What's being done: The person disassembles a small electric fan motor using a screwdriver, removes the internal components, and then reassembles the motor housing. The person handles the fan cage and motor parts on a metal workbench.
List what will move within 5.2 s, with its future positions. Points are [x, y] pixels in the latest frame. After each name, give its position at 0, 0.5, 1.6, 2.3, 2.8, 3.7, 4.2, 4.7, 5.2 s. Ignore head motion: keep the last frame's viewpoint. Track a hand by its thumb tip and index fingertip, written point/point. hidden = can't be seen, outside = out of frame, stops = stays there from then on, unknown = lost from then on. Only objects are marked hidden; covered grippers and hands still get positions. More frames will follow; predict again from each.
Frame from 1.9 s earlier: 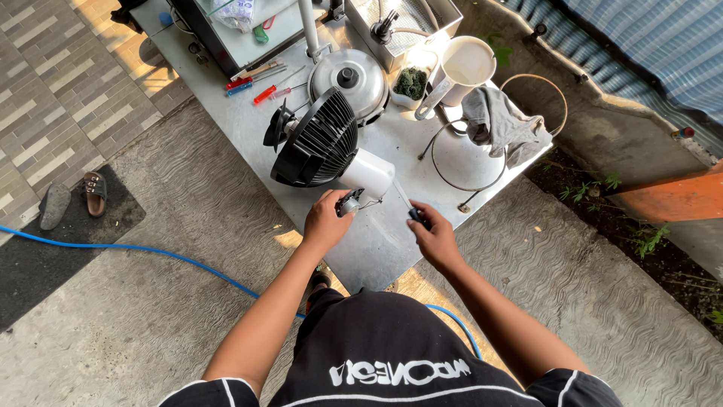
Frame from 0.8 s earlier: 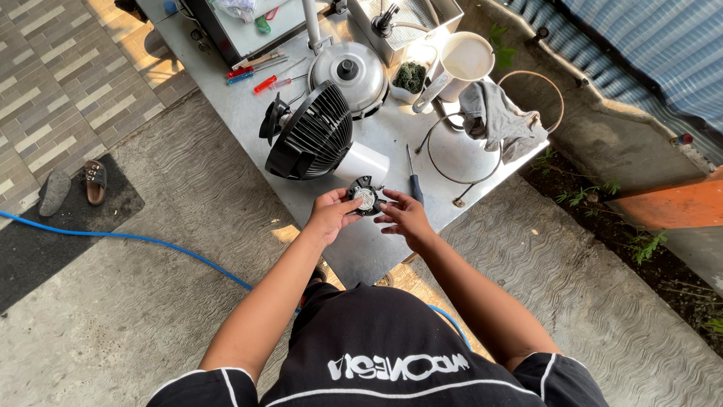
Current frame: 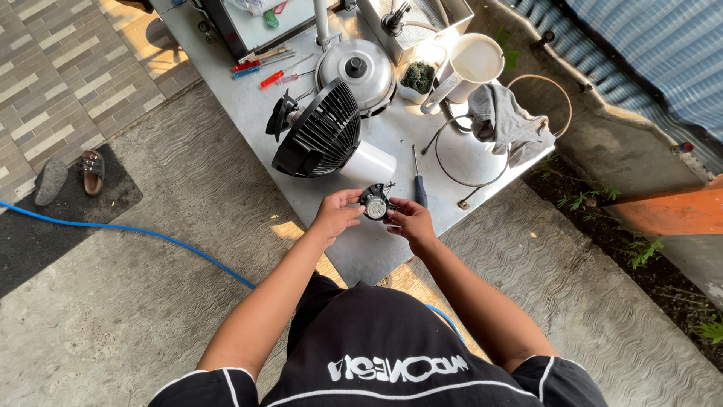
small silver motor on black bracket: [376, 205] [347, 216] stops
left hand: [363, 208]/[362, 193] [339, 219]/[346, 207] [154, 138]/[159, 133] [71, 97]/[79, 105] [61, 44]/[66, 49] outside outside outside outside
right hand: [390, 211]/[390, 201] [401, 216]/[401, 208] [177, 143]/[175, 133] [139, 107]/[126, 108] [151, 75]/[151, 81] outside outside outside outside

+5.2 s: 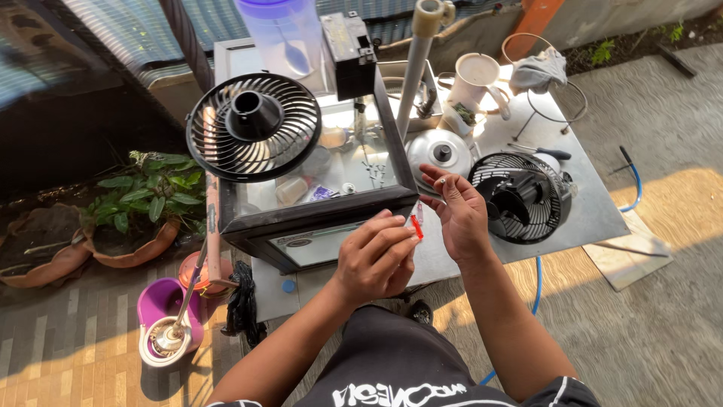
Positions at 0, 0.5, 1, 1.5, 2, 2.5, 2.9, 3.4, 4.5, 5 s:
black fan cage with white motor housing: [517, 196] [517, 196] [517, 196] [517, 196] [517, 196] [517, 196] [518, 187] [516, 188] [575, 180] [566, 182]
small silver motor on black bracket: [569, 187] [569, 187] [569, 187] [569, 187] [569, 187] [569, 187] [569, 187] [560, 185] [614, 175] [611, 180]
left hand: [408, 249]/[415, 240] [522, 259]/[526, 263] [615, 272]/[614, 273] [637, 240]/[632, 241] [637, 173]/[629, 172] [587, 170]/[574, 153] [547, 183]/[533, 154] [536, 175]/[535, 151] [587, 207]/[564, 170] [580, 216]/[548, 172]
right hand: [448, 180]/[437, 186] [530, 249]/[524, 247] [634, 272]/[634, 268] [663, 236]/[662, 230] [633, 186]/[628, 188] [573, 176]/[573, 175] [578, 184]/[570, 166] [558, 203]/[550, 165] [600, 208]/[589, 150] [592, 211]/[591, 152]

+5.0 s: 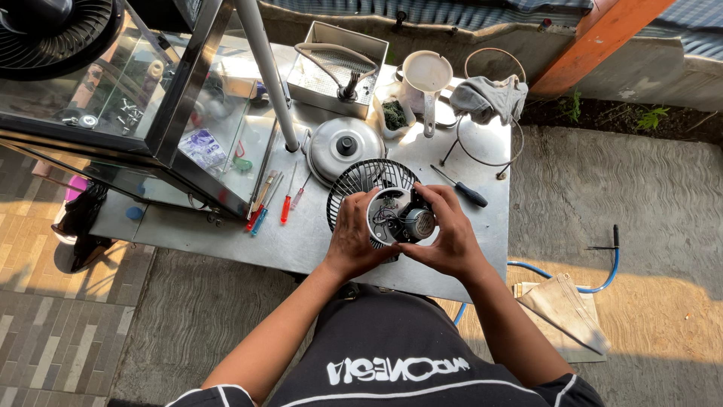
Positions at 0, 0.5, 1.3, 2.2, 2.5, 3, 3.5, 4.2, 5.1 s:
small silver motor on black bracket: [417, 222] [426, 209] [421, 212] [408, 218] [409, 212] [408, 217] [401, 222] [400, 231] [402, 234]
left hand: [405, 250]/[375, 189] [401, 247]/[367, 184] [408, 241]/[396, 199] [405, 237]/[387, 197] [405, 235]/[380, 197] [408, 239]/[387, 199] [402, 247]/[380, 190] [406, 253]/[381, 200] [406, 254]/[384, 200]
right hand: [397, 247]/[417, 184] [406, 227]/[420, 181] [399, 237]/[420, 175] [387, 241]/[406, 199] [387, 230]/[410, 192] [396, 230]/[411, 194] [395, 239]/[404, 207] [394, 250]/[401, 218] [403, 254]/[396, 219]

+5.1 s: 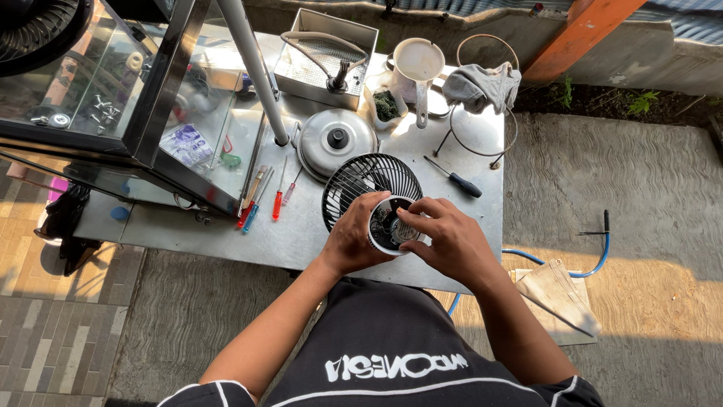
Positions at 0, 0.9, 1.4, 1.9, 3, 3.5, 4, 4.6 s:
small silver motor on black bracket: [402, 228] [398, 220] [399, 216] [400, 211] [403, 212] [407, 217] stops
left hand: [407, 250]/[385, 195] [410, 244]/[376, 194] [411, 244]/[376, 186] [406, 244]/[393, 196] [404, 238]/[389, 208] [404, 241]/[389, 215] [405, 243]/[394, 214] [407, 242]/[392, 204]
right hand: [405, 250]/[398, 214] [399, 227]/[404, 194] [399, 222]/[402, 190] [401, 217]/[402, 185] [403, 218]/[418, 183] [398, 235]/[397, 202] [397, 234]/[403, 205] [398, 232]/[404, 206]

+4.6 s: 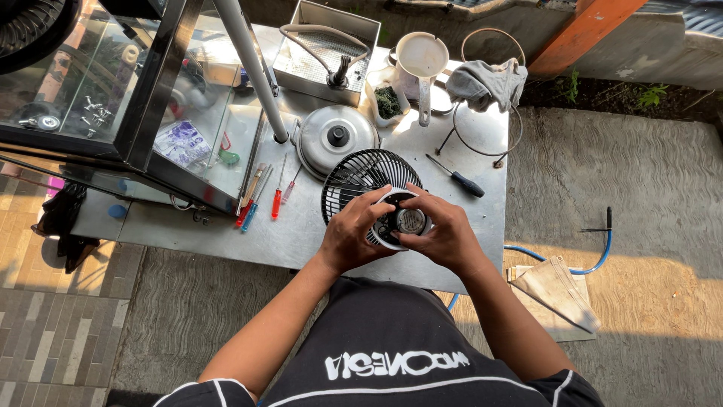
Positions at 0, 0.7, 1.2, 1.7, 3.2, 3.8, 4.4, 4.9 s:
dark blue-handled screwdriver: [460, 179] [460, 179] [465, 178] [472, 168] [501, 191] [475, 184] [524, 168] [517, 169]
black fan cage with white motor housing: [377, 199] [380, 202] [388, 193] [405, 180] [426, 188] stops
small silver motor on black bracket: [409, 219] [415, 223] [417, 208] [429, 187] [465, 184] stops
left hand: [406, 245]/[390, 206] [410, 248]/[401, 217] [418, 237]/[402, 206] [440, 213]/[414, 185] [472, 210]/[451, 186] stops
right hand: [397, 235]/[403, 208] [462, 195]/[456, 179] [471, 195]/[479, 184] [463, 183]/[472, 177] [481, 203]/[485, 200] [458, 199]/[461, 193] [500, 168]/[494, 170] [492, 168]/[487, 167]

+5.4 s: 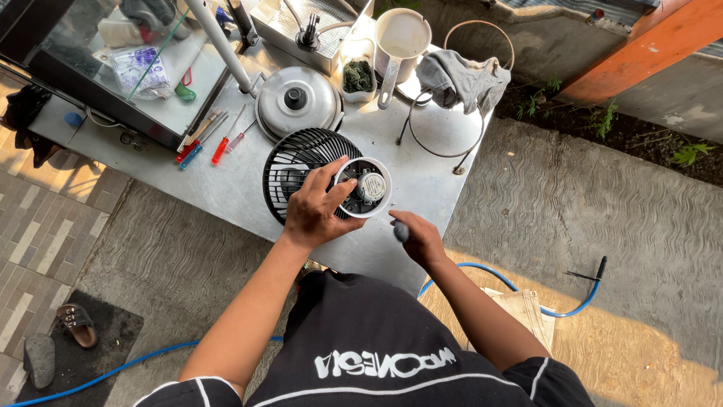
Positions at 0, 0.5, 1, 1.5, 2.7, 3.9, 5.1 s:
dark blue-handled screwdriver: [400, 228] [361, 242] [357, 240] [434, 199] [391, 205] [392, 203] [397, 195]
black fan cage with white motor housing: [323, 179] [322, 180] [320, 182] [319, 182] [304, 190] stops
small silver motor on black bracket: [369, 187] [365, 178] [365, 180] [365, 182] [353, 193] stops
left hand: [371, 215]/[353, 182] [365, 207]/[347, 174] [365, 210]/[348, 177] [363, 210]/[347, 178] [352, 221]/[340, 188] stops
right hand: [398, 228]/[391, 214] [378, 231]/[358, 222] [375, 228]/[356, 220] [414, 199]/[419, 185] [367, 188]/[368, 183] [366, 191]/[371, 184] [369, 186]/[373, 180]

